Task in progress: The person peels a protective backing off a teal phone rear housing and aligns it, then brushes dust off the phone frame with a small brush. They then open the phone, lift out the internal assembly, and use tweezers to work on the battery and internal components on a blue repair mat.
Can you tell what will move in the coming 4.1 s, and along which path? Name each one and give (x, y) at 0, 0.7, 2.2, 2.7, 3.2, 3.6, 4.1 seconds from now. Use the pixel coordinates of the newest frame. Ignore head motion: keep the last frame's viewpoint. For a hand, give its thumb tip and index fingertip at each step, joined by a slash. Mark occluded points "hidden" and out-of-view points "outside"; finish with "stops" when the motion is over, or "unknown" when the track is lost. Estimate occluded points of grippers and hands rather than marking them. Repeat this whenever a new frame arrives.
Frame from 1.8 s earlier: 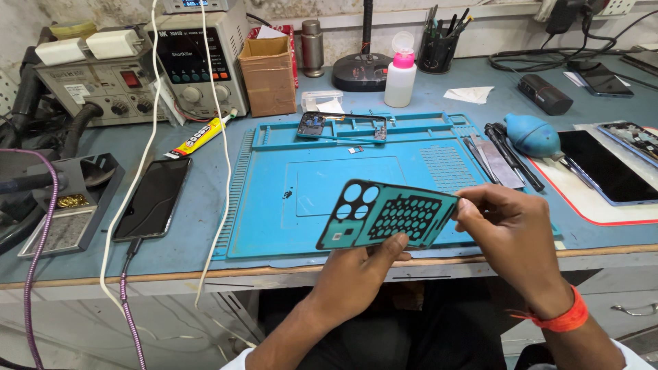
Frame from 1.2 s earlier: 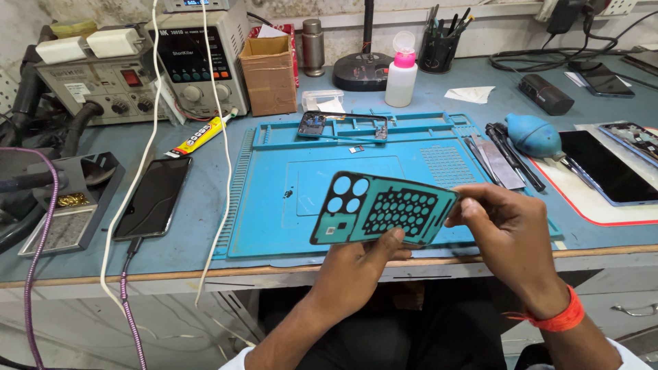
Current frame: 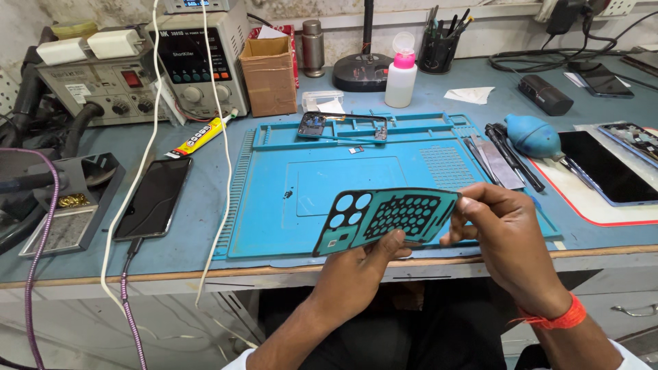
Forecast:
right hand: (464, 200)/(451, 206) (466, 201)/(457, 205) (465, 202)/(451, 199) (469, 206)/(454, 199) (460, 203)/(453, 201) (471, 200)/(464, 198) (460, 199)/(454, 198)

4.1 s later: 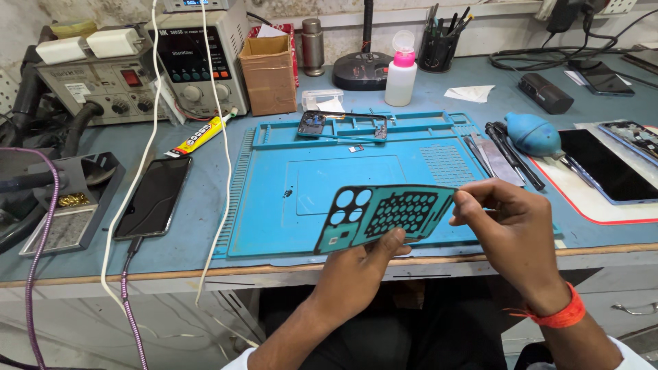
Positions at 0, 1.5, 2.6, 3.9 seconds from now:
teal phone back cover: (387, 216) (348, 184) (391, 194) (381, 182)
left hand: (400, 235)/(406, 231) (369, 204)/(388, 207) (343, 190)/(346, 173) (333, 182)/(330, 164)
right hand: (460, 198)/(454, 197) (642, 158)/(639, 197) (471, 186)/(460, 171) (557, 172)/(525, 194)

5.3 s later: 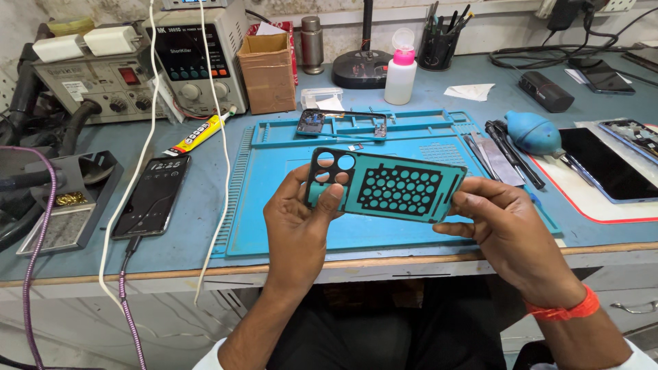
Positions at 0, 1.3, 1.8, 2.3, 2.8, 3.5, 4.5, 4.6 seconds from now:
teal phone back cover: (387, 186) (388, 186) (387, 185) (399, 196) (382, 179) (405, 200) (401, 215) (398, 214)
left hand: (338, 185)/(333, 166) (342, 187)/(336, 167) (337, 187)/(332, 164) (361, 205)/(360, 181) (332, 182)/(326, 167) (358, 196)/(355, 176) (362, 196)/(362, 171) (360, 195)/(360, 169)
right hand: (464, 196)/(449, 190) (465, 195)/(447, 192) (465, 197)/(446, 188) (456, 198)/(456, 202) (514, 185)/(517, 220) (462, 197)/(459, 182) (458, 208)/(442, 205) (460, 212)/(441, 204)

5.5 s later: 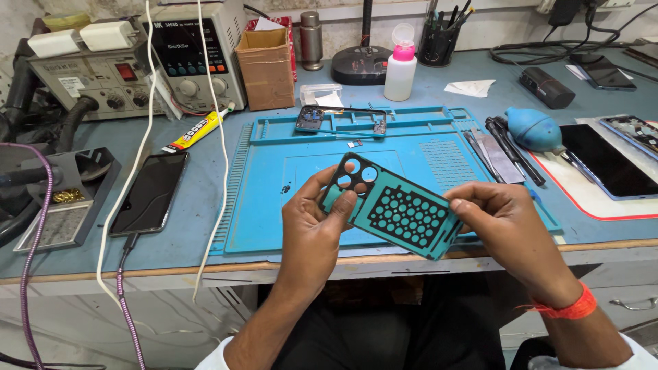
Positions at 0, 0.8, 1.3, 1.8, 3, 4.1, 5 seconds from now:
teal phone back cover: (393, 207) (389, 202) (387, 200) (385, 189) (425, 191) (394, 208) (296, 110)
left hand: (354, 192)/(353, 165) (351, 192)/(348, 164) (351, 189)/(347, 163) (331, 181)/(328, 152) (358, 221)/(357, 174) (337, 176)/(343, 185) (261, 151)/(227, 121)
right hand: (454, 205)/(441, 202) (451, 202)/(441, 203) (453, 199)/(439, 198) (438, 210)/(433, 167) (501, 158)/(476, 157) (460, 184)/(446, 178) (458, 185)/(436, 174)

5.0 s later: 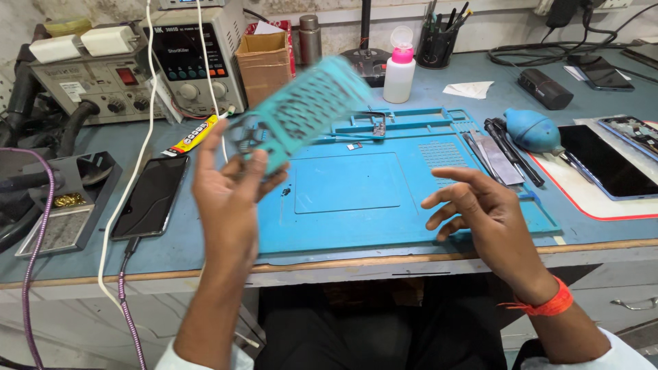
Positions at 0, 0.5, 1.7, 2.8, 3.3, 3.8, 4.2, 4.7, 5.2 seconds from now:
teal phone back cover: (296, 113) (238, 133) hidden (251, 163) stops
hollow phone frame: (352, 126) (352, 126) (352, 126) (391, 170) (379, 182) (371, 126) (348, 144) (349, 142) (333, 142)
small black brush: (514, 153) (514, 153) (514, 153) (514, 153) (514, 153) (514, 153) (512, 148) (522, 122) (462, 89)
left hand: (262, 154)/(228, 125) (245, 159)/(206, 132) (293, 157)/(297, 132) (360, 204)/(370, 190) (434, 261)/(406, 145) (396, 201)/(384, 140) (348, 178)/(372, 156) (333, 176)/(372, 153) (324, 171)/(354, 150)
right hand: (458, 187)/(436, 175) (444, 196)/(424, 189) (442, 200)/(424, 195) (458, 187)/(457, 157) (436, 209)/(417, 181) (493, 162)/(497, 147) (523, 171)/(528, 147) (540, 153)/(532, 135) (461, 102)/(455, 76)

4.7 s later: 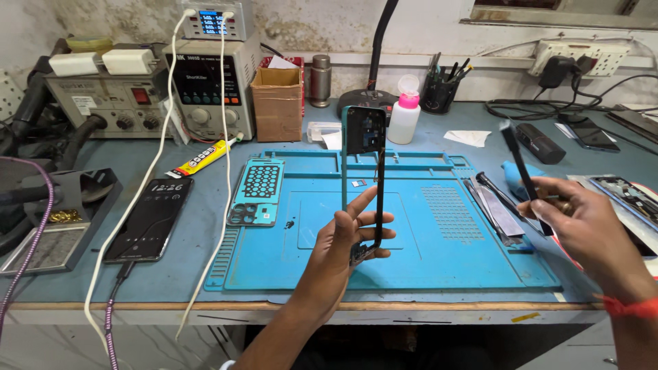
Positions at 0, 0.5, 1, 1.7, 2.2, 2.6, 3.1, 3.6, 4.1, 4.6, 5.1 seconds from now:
hollow phone frame: (364, 185) (346, 181) (354, 184) (351, 185) (264, 193) (323, 180) (353, 171) (351, 166) (330, 174) stops
small black brush: (525, 177) (471, 142) (443, 85) (439, 89) (465, 194) (469, 228) (435, 256) (408, 272) (389, 285) (410, 255) (417, 247)
left hand: (340, 213)/(376, 191) (330, 207)/(358, 186) (338, 210)/(364, 189) (334, 205)/(362, 185) (338, 216)/(352, 189) (337, 216)/(335, 195) (324, 231)/(370, 177) (339, 248)/(367, 171) (327, 247)/(353, 170) (336, 248)/(352, 170) (332, 239)/(351, 170)
right hand: (536, 203)/(528, 186) (462, 149)/(458, 124) (422, 87)/(413, 71) (424, 88)/(405, 72) (474, 197)/(453, 176) (484, 237)/(461, 216) (446, 275)/(435, 244) (424, 289)/(408, 255) (421, 287)/(400, 262) (420, 275)/(399, 245) (428, 275)/(409, 247)

